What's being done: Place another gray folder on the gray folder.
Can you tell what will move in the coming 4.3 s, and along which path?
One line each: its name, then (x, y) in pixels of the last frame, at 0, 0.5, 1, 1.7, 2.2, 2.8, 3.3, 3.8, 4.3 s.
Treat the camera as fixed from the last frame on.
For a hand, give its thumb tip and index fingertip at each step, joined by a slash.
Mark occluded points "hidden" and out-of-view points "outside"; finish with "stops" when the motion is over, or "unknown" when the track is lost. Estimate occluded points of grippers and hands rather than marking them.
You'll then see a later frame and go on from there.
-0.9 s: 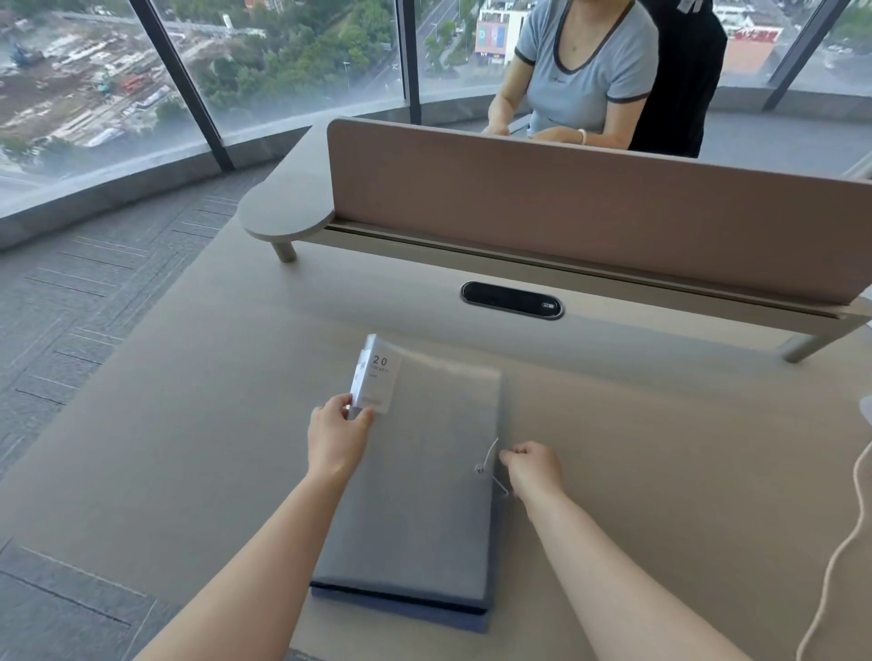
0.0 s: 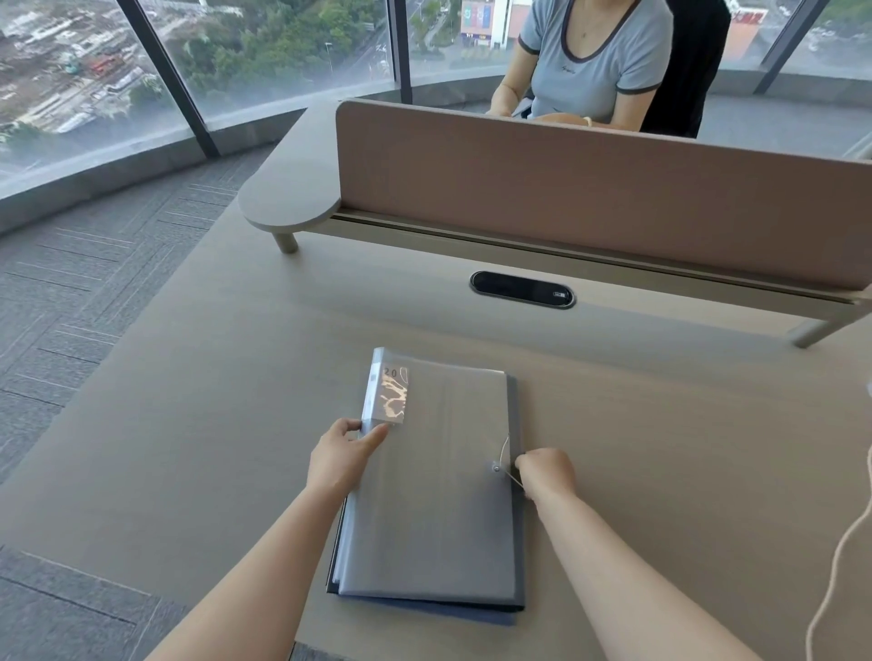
stack of gray and blue folders: (432, 484) (429, 486) (446, 489) (480, 472) (335, 421) (211, 363) (213, 353) stops
left hand: (385, 425)/(370, 430) (400, 434)/(389, 451) (417, 440)/(410, 454) (442, 421)/(436, 435) (265, 364)/(274, 368) (151, 312)/(165, 312) (163, 308)/(175, 307) (166, 299)/(177, 300) (168, 304)/(182, 311)
right hand: (527, 476)/(524, 479) (519, 471)/(519, 474) (532, 475)/(538, 478) (556, 445)/(545, 445) (422, 402)/(413, 402) (294, 352)/(294, 350) stops

